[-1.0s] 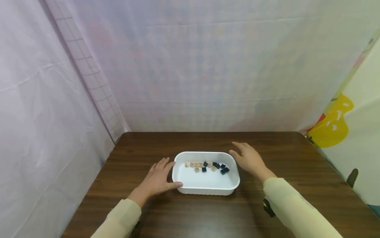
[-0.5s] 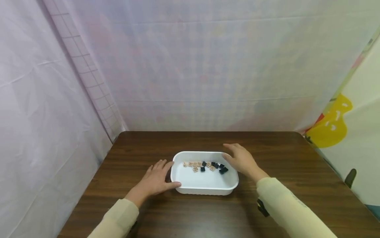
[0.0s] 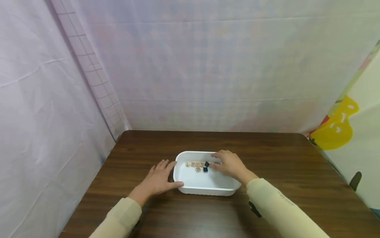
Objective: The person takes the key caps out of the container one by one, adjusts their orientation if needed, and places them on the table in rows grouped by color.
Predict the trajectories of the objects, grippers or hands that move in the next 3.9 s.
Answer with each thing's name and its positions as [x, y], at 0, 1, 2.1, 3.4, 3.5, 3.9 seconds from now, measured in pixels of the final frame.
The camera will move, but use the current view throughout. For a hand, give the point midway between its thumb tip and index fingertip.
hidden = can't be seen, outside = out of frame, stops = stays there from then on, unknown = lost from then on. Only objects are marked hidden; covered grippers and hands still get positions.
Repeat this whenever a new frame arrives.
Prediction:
black key cap: [205, 169] [205, 169] hidden [247, 167] stops
right hand: [216, 159] [208, 169] [227, 149] [250, 167] [250, 167] [253, 168]

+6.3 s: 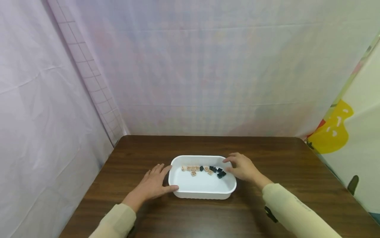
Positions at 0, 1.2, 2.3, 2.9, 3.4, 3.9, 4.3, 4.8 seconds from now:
black key cap: [220, 176] [219, 175] [220, 157] [248, 159] [254, 169] [251, 173] stops
right hand: [229, 164] [224, 173] [224, 157] [251, 157] [257, 169] [255, 171] stops

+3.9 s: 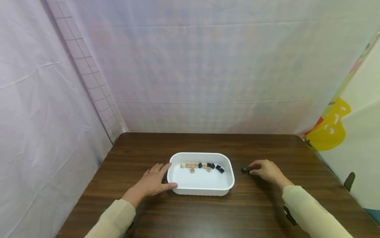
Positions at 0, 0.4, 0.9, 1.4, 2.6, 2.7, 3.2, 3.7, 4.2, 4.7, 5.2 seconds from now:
black key cap: [213, 166] [213, 166] [213, 166] [213, 166] [213, 166] [213, 166] [213, 165] [214, 164] [213, 163] [216, 155] [232, 151]
right hand: [254, 169] [252, 170] [252, 168] [244, 159] [220, 160] [219, 161] [217, 163] [218, 165] [217, 162] [221, 154] [235, 152]

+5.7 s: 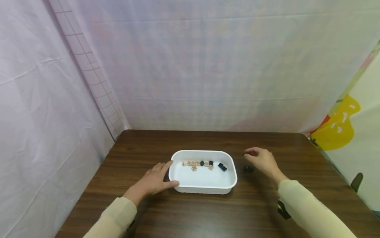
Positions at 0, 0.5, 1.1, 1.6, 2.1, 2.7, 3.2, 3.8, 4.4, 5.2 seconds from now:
black key cap: [246, 153] [256, 161] [257, 168] stops
right hand: [249, 152] [259, 159] [261, 167] [260, 167] [255, 157] [240, 153] [227, 159] [225, 165] stops

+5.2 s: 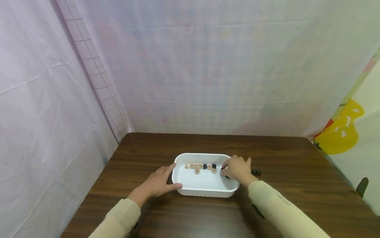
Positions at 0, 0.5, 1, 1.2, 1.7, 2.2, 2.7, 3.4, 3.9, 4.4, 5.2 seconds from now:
black key cap: [224, 168] [229, 154] [251, 153] [258, 157] [267, 168] [265, 172] stops
right hand: [227, 170] [232, 153] [253, 153] [260, 156] [271, 167] [269, 171] [268, 172] [265, 170] [249, 159] [230, 168] [231, 174]

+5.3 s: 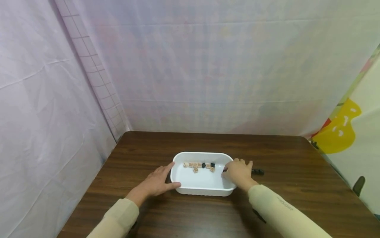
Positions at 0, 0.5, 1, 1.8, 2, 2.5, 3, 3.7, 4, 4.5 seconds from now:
black key cap: [225, 171] [229, 152] [247, 150] [267, 164] [267, 169] [269, 173] [266, 172] [265, 173] hidden hidden
right hand: [228, 172] [233, 151] [250, 147] [269, 164] [270, 167] [273, 172] [269, 171] [264, 162] [251, 156] [223, 156]

